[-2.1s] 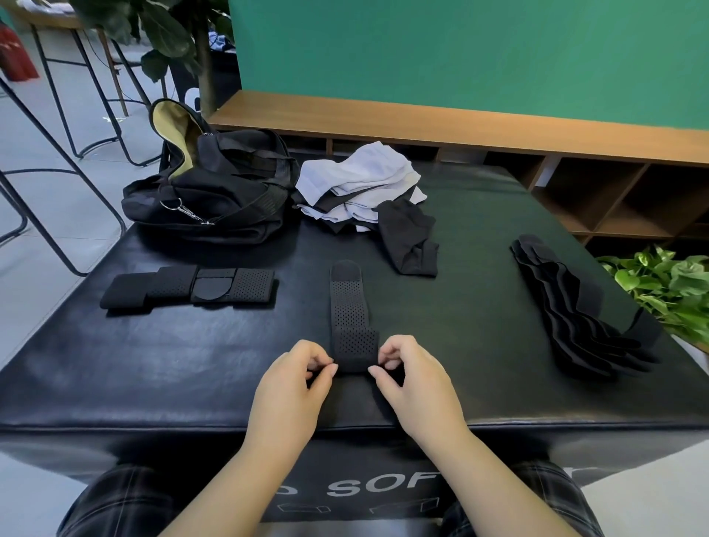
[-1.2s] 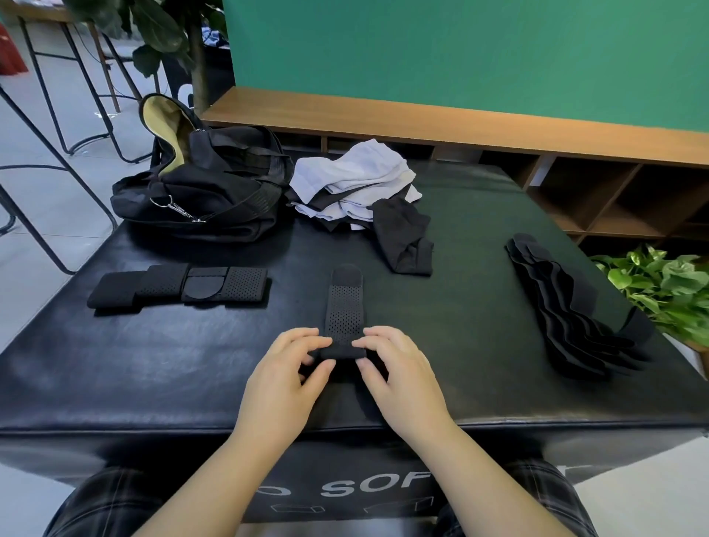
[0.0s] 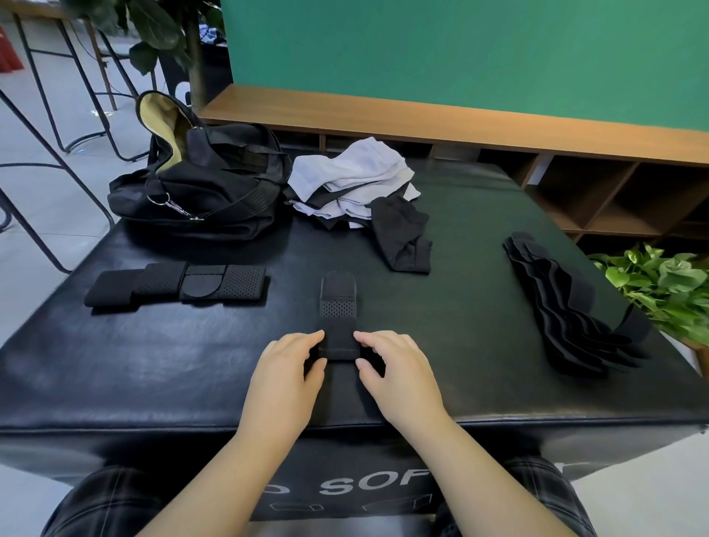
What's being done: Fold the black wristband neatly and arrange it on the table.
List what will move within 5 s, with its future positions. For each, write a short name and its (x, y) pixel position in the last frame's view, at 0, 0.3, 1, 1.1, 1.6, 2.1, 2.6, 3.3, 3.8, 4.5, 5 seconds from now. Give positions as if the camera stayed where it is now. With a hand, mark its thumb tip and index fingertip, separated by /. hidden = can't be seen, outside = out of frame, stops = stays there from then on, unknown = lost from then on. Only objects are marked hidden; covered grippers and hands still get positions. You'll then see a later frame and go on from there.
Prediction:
black mesh wristband: (339, 321) (338, 320) (331, 327) (332, 329) (342, 335) (343, 330) (347, 329) (315, 347) (232, 342) (196, 338) (170, 339)
left hand: (322, 357)/(321, 325) (321, 354)/(321, 323) (318, 356)/(325, 335) (319, 354)/(325, 337) (317, 355)/(315, 359) (321, 357)/(326, 329) (322, 369)/(330, 336) (311, 383)/(303, 353) (247, 375)/(226, 341) (224, 377)/(219, 349) (191, 361)/(176, 342)
right hand: (359, 355)/(351, 327) (350, 352)/(349, 318) (349, 361)/(345, 341) (349, 360)/(343, 344) (350, 352)/(367, 349) (351, 353)/(346, 337) (359, 354)/(357, 330) (344, 364)/(321, 341) (280, 363)/(242, 338) (259, 354)/(222, 331) (244, 355)/(202, 331)

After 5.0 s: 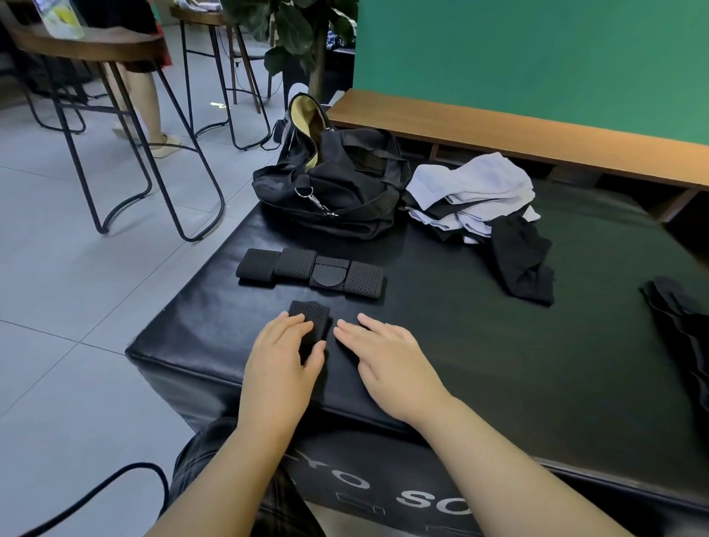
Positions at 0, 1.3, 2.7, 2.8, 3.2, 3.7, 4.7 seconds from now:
black mesh wristband: (310, 321) (254, 304) stops
black mesh wristband: hidden hidden outside outside outside outside (651, 377)
left hand: (318, 344)/(306, 324) (410, 342)/(409, 315) (502, 400)/(494, 374) (504, 400)/(492, 374) (502, 399)/(490, 376) (500, 397)/(491, 375) (523, 429)/(555, 378)
right hand: (366, 350)/(332, 320) (477, 342)/(478, 311) outside outside outside outside (605, 434)/(638, 438)

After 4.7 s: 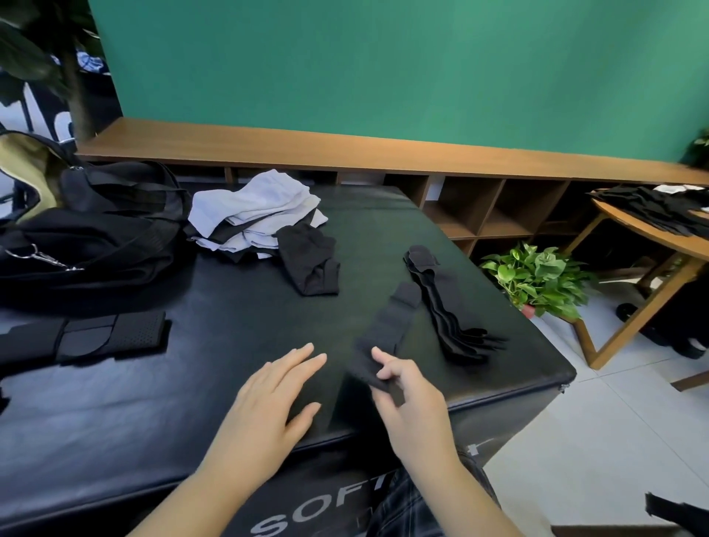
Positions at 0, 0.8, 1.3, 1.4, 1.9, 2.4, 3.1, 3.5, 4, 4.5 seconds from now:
black mesh wristband: (387, 331) (323, 360) (271, 358) (266, 357) (264, 347) (265, 352) (268, 348) (269, 342) (257, 344) (254, 353)
left hand: (315, 415)/(323, 360) (289, 456)/(302, 444) (269, 452)/(279, 440) (258, 460)/(274, 439) (247, 423)/(253, 392) (249, 402)/(241, 374) (248, 409)/(247, 374) (254, 392)/(259, 374) (243, 409)/(251, 396) (236, 399)/(234, 378)
right hand: (369, 389)/(375, 385) (317, 378)/(318, 345) (274, 374)/(264, 345) (268, 369)/(258, 340) (271, 342)/(262, 315) (291, 400)/(282, 382) (278, 407)/(269, 361) (281, 392)/(276, 362) (282, 392)/(277, 380) (278, 393)/(277, 389)

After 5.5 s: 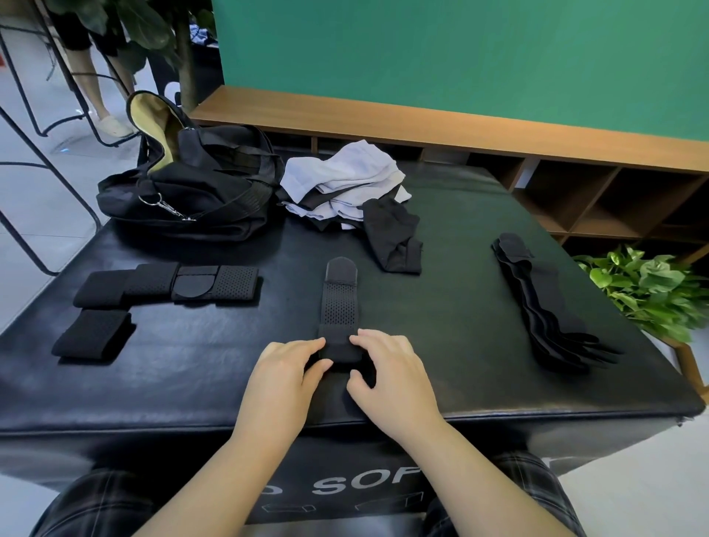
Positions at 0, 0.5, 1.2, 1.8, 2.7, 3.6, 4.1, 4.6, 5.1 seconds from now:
black mesh wristband: (340, 316) (331, 321) (329, 319) (326, 319) (330, 336) (325, 341) (245, 343) (189, 339) (151, 323)
left hand: (328, 357)/(322, 331) (323, 363)/(324, 342) (316, 357)/(314, 326) (319, 362)/(318, 339) (318, 357)/(308, 344) (305, 366)/(313, 350) (243, 378)/(241, 356) (203, 365)/(180, 350) (163, 352)/(143, 336)
right hand: (351, 365)/(349, 332) (349, 355)/(347, 344) (349, 350)/(347, 328) (350, 330)/(342, 329) (349, 326)/(332, 318) (356, 356)/(334, 331) (298, 364)/(254, 340) (259, 360)/(218, 342) (263, 360)/(227, 346)

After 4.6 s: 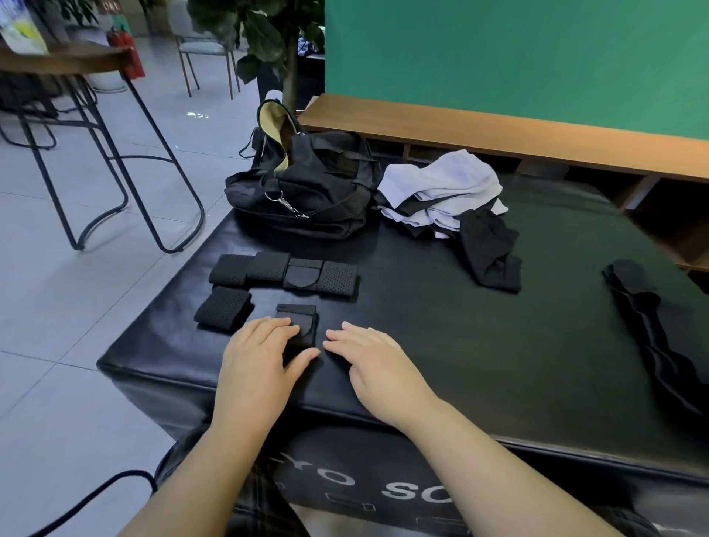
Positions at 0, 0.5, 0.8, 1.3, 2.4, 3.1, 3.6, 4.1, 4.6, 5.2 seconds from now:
black mesh wristband: (298, 324) (266, 305) stops
black mesh wristband: hidden hidden hidden hidden (689, 336) (687, 336) (689, 338) (638, 335) (534, 354) (504, 375)
left hand: (309, 350)/(289, 333) (274, 332)/(259, 315) (287, 334)/(276, 311) (388, 336)/(379, 313) (465, 380)/(460, 348) (460, 379)/(460, 351) (461, 380)/(462, 354) (457, 382)/(462, 352) (493, 419)/(499, 379) (445, 418)/(475, 411)
right hand: (358, 355)/(323, 332) (362, 355)/(330, 336) (371, 348)/(347, 330) (440, 353)/(438, 324) outside outside outside (666, 383)/(662, 365) (518, 418)/(504, 392) (531, 346)/(535, 315)

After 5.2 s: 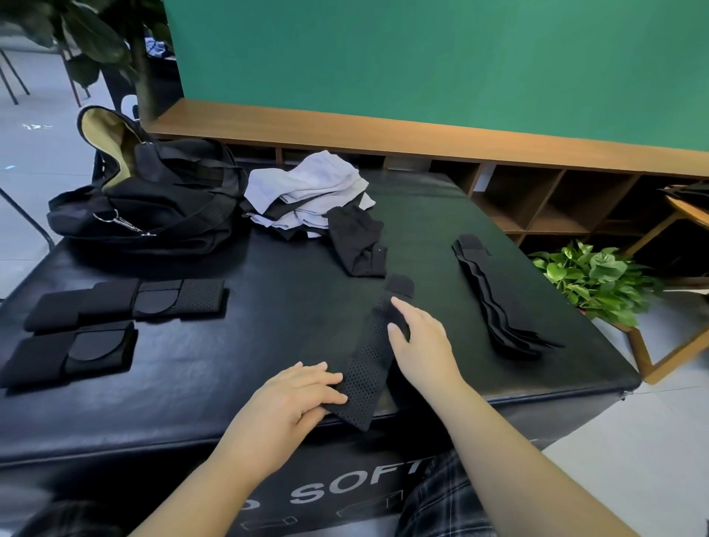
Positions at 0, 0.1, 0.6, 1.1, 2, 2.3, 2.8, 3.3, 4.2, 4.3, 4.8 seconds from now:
black mesh wristband: (372, 354) (368, 357) (338, 359) (349, 355) (354, 356) (357, 351) (354, 353) (336, 345) (316, 320) (315, 321) (316, 328)
left hand: (322, 410)/(346, 395) (318, 416)/(343, 400) (308, 419)/(322, 411) (293, 414)/(325, 393) (273, 417)/(314, 394) (271, 417)/(314, 395) (276, 413)/(314, 392) (285, 412)/(311, 387) (302, 389)/(303, 390) (301, 386)/(301, 387) (305, 377)/(298, 337)
right hand: (392, 323)/(394, 295) (386, 317)/(390, 292) (343, 306)/(339, 275) (379, 315)/(372, 310) (341, 283)/(347, 270) (367, 275)/(372, 267) (377, 298)/(383, 282) (340, 340)/(350, 304) (323, 317)/(323, 288) (332, 322)/(327, 294) (344, 377)/(335, 359)

